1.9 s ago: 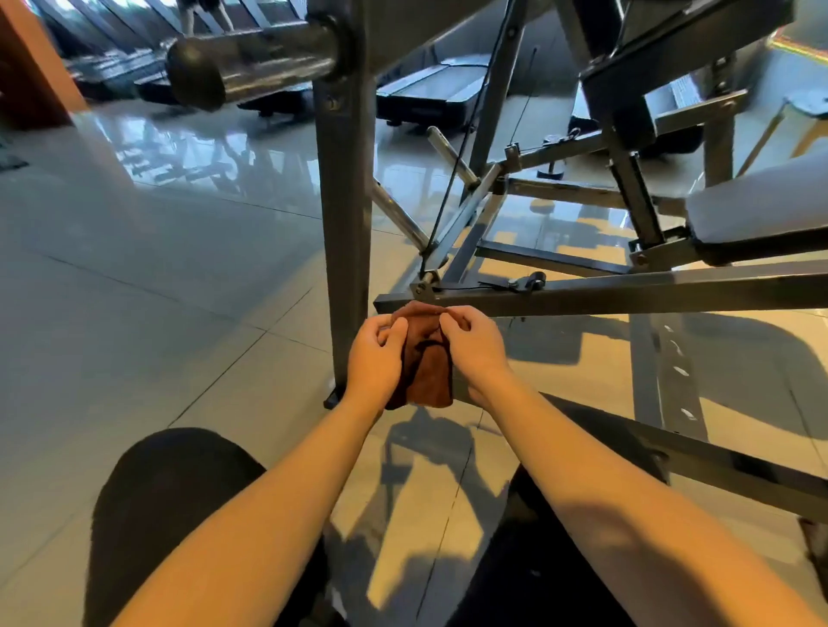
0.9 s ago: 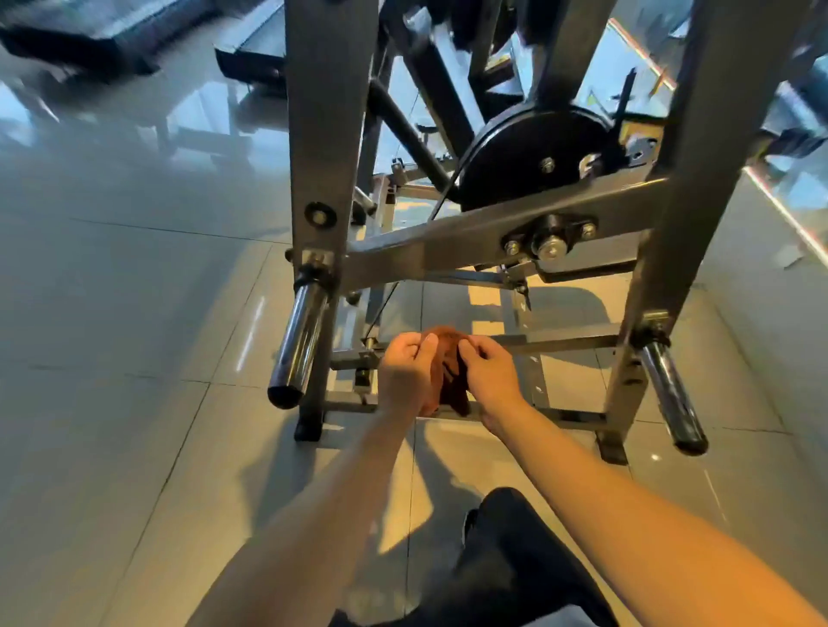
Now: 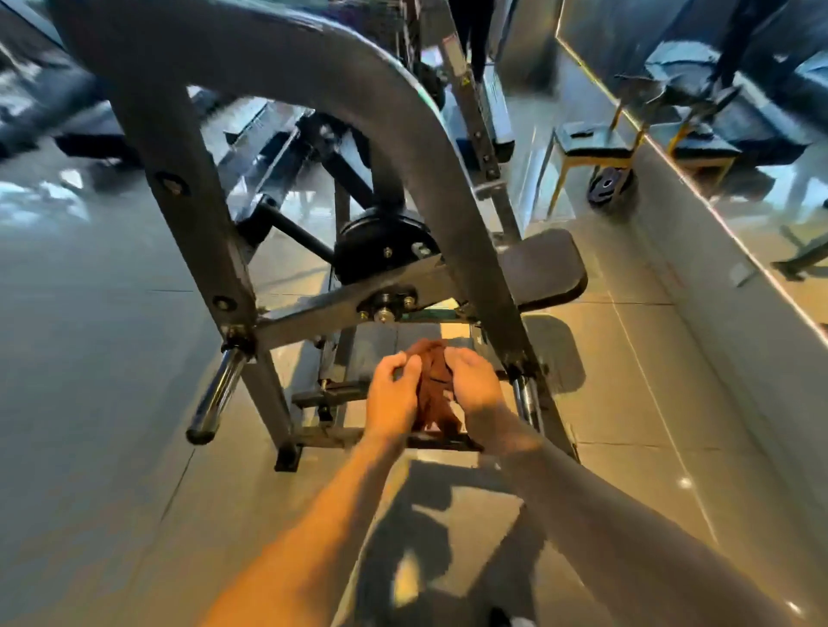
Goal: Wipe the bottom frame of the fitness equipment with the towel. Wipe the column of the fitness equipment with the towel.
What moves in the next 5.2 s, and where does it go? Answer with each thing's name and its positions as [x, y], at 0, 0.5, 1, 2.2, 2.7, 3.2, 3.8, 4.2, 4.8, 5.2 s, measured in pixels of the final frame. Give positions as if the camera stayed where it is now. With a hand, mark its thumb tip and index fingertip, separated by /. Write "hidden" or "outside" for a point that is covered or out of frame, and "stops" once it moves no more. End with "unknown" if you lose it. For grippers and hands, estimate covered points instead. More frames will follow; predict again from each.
brown towel: [435, 384] [530, 421] [585, 405] [549, 342] [545, 356] [549, 359] [547, 363] [558, 370] stops
left hand: [414, 358]/[416, 359] [517, 393]/[517, 400] [569, 387]/[570, 394] [555, 369]/[541, 365] [556, 375]/[541, 371] [559, 372]/[549, 362] [557, 375]/[541, 375] [563, 375]/[545, 375] [558, 379]/[547, 371] [557, 380]/[541, 376]
right hand: [448, 356]/[432, 363] [533, 395]/[516, 402] [585, 394]/[572, 385] [549, 344]/[543, 337] [548, 361]/[546, 359] [553, 363]/[544, 360] [550, 365]/[545, 365] [557, 368]/[547, 366] [543, 359]/[543, 357] [543, 362]/[543, 360]

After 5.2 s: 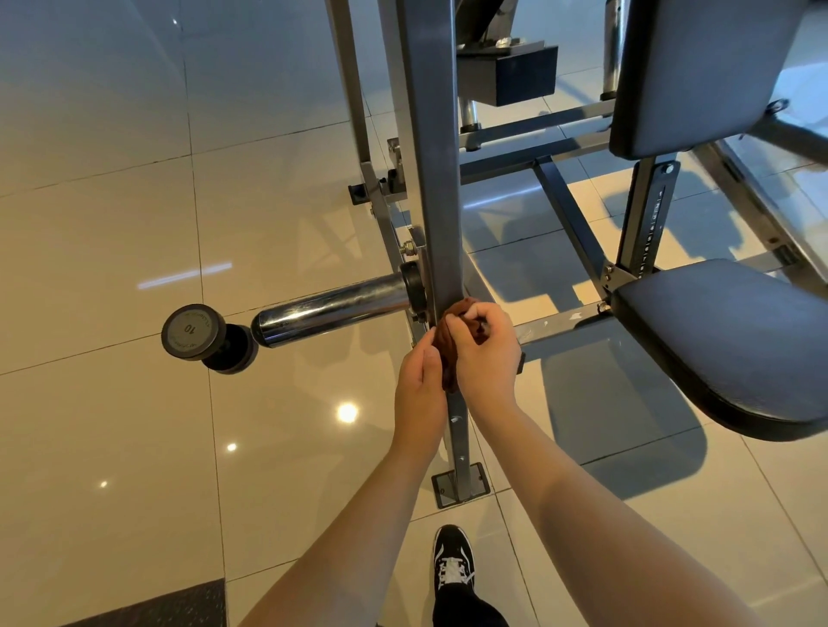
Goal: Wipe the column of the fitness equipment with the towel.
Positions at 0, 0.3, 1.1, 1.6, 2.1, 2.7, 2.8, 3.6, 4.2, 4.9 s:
brown towel: [454, 337] [458, 374] [409, 411] [435, 396] [453, 397] [456, 403] [455, 400] [459, 441] stops
left hand: [432, 347]/[438, 326] [440, 363]/[440, 339] [404, 404]/[405, 382] [434, 391]/[432, 374] [436, 392]/[440, 372] [442, 394]/[446, 377] [441, 392]/[443, 370] [438, 423]/[444, 402] [440, 438]/[449, 421] [439, 445]/[449, 429]
right hand: [459, 317]/[462, 314] [466, 356]/[465, 356] [453, 395]/[450, 377] [462, 386]/[461, 371] [466, 382]/[459, 372] [467, 379]/[467, 359] [466, 372]/[468, 350] [466, 420]/[466, 404] [462, 428]/[463, 415] [460, 429]/[457, 417]

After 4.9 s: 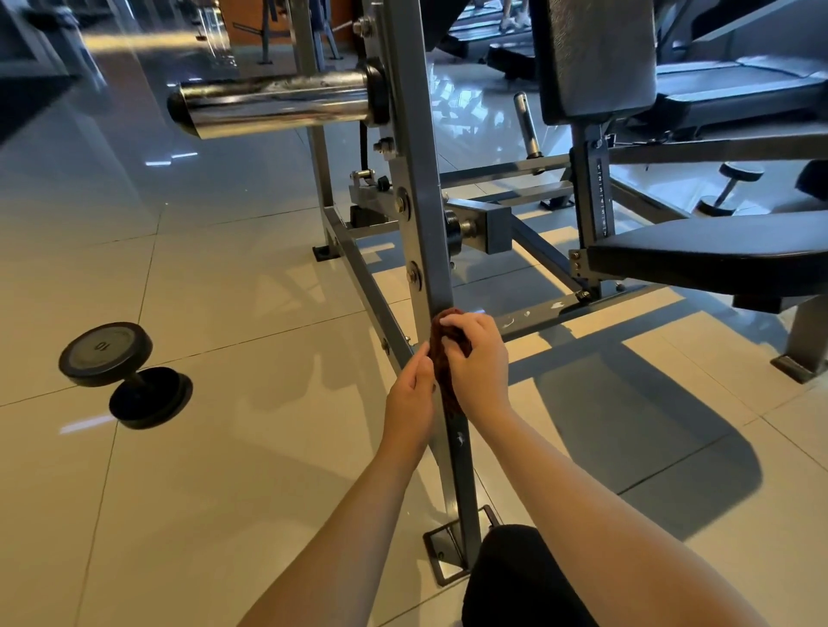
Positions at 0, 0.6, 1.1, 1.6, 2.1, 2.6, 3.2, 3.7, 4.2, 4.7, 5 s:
brown towel: [445, 352] [453, 313] [452, 371] [448, 355] [443, 316] [446, 323] [447, 351] [448, 333] [449, 372] [458, 420] [451, 391]
left hand: [424, 357]/[436, 340] [425, 347]/[430, 334] [429, 353]/[433, 335] [424, 348]/[430, 331] [422, 347]/[431, 331] [426, 350]/[434, 333] [426, 353]/[428, 333] [422, 327]/[422, 305] [423, 342]/[428, 326] [430, 383]/[436, 371] [429, 381]/[439, 368]
right hand: [449, 335]/[444, 320] [451, 306]/[452, 291] [461, 345]/[454, 335] [456, 325]/[448, 318] [455, 309]/[445, 298] [448, 313]/[444, 311] [445, 344]/[443, 343] [454, 313]/[446, 304] [454, 349]/[447, 345] [459, 393]/[457, 389] [451, 371]/[451, 367]

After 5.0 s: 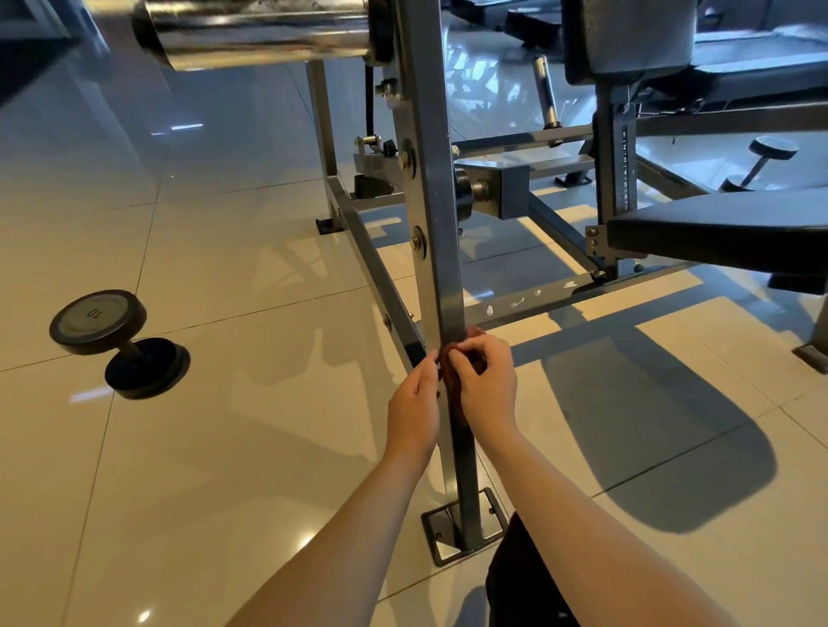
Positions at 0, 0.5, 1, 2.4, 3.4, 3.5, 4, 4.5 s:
brown towel: [454, 370] [460, 397] [421, 401] [421, 367] [427, 358] [425, 366] [427, 358] [424, 381]
left hand: [431, 358]/[442, 345] [444, 372]/[447, 350] [408, 380]/[412, 361] [420, 356]/[426, 332] [422, 356]/[432, 330] [418, 359]/[428, 334] [420, 344]/[429, 316] [423, 370]/[435, 344]
right hand: [455, 349]/[455, 344] [462, 367]/[457, 364] [449, 372]/[438, 363] [435, 367]/[461, 343] [432, 369]/[450, 347] [430, 367]/[448, 347] [434, 356]/[450, 334] [436, 374]/[451, 350]

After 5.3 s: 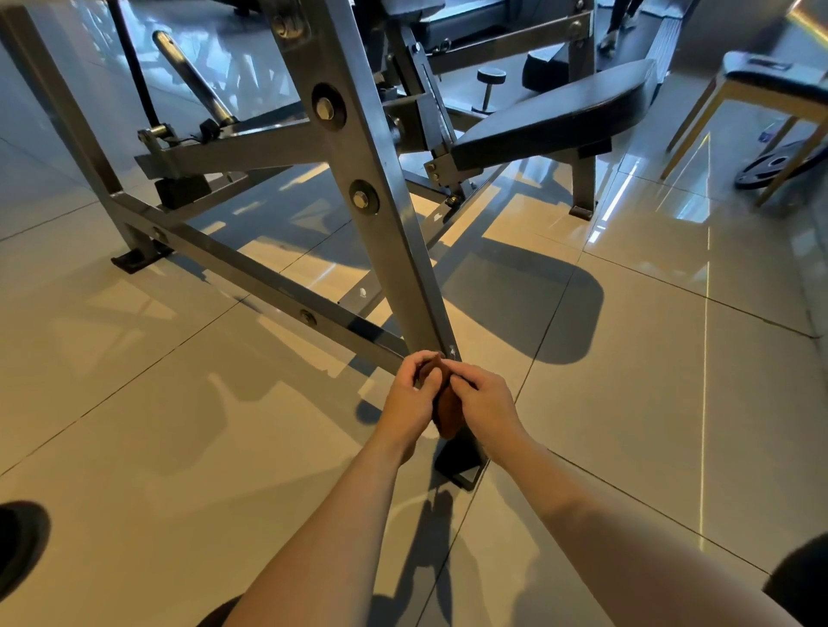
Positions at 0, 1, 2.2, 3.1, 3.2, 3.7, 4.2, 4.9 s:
brown towel: [445, 394] [449, 376] [448, 409] [453, 418] [457, 426] [456, 427] [466, 442] [486, 472]
left hand: [437, 368]/[440, 354] [429, 360]/[419, 341] [452, 406]/[445, 396] [456, 419]/[441, 402] [460, 427]/[451, 411] [451, 424]/[445, 409] [464, 437]/[459, 422] [472, 458]/[463, 444]
right hand: [454, 373]/[440, 356] [469, 368]/[460, 348] [468, 397]/[466, 370] [471, 411]/[464, 391] [473, 413]/[471, 389] [470, 415]/[468, 390] [476, 419]/[474, 392] [494, 450]/[482, 439]

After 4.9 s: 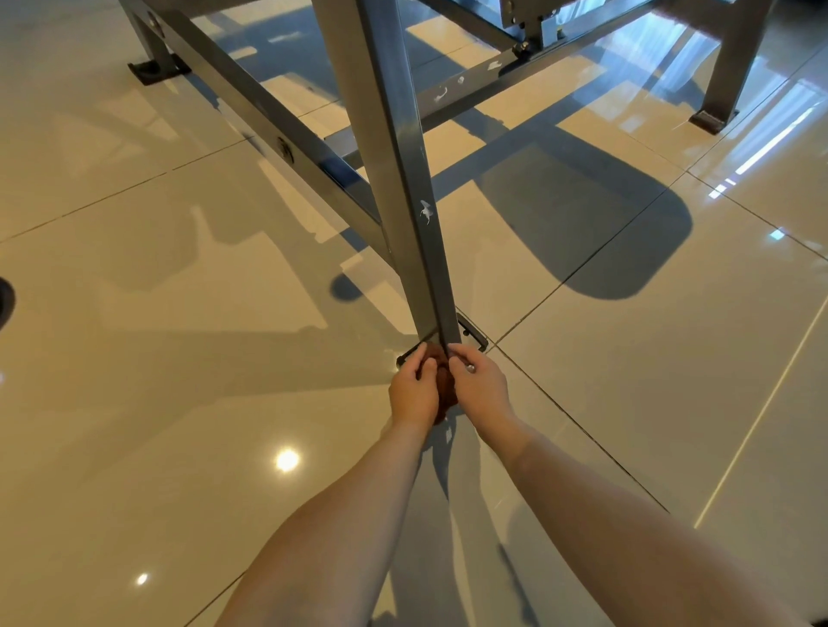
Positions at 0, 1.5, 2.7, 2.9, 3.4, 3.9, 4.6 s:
brown towel: [441, 380] [445, 265] [430, 137] [435, 181] [436, 172] [426, 162] [446, 201]
left hand: [430, 360]/[428, 343] [409, 244]/[407, 223] [426, 181]/[448, 170] [429, 186]/[429, 178] [417, 194]/[407, 189] [405, 199]/[401, 185] [419, 225]/[408, 214]
right hand: [457, 357]/[449, 342] [451, 249]/[451, 226] [419, 138]/[418, 116] [429, 183]/[426, 164] [432, 164]/[434, 120] [419, 174]/[418, 124] [438, 199]/[448, 162]

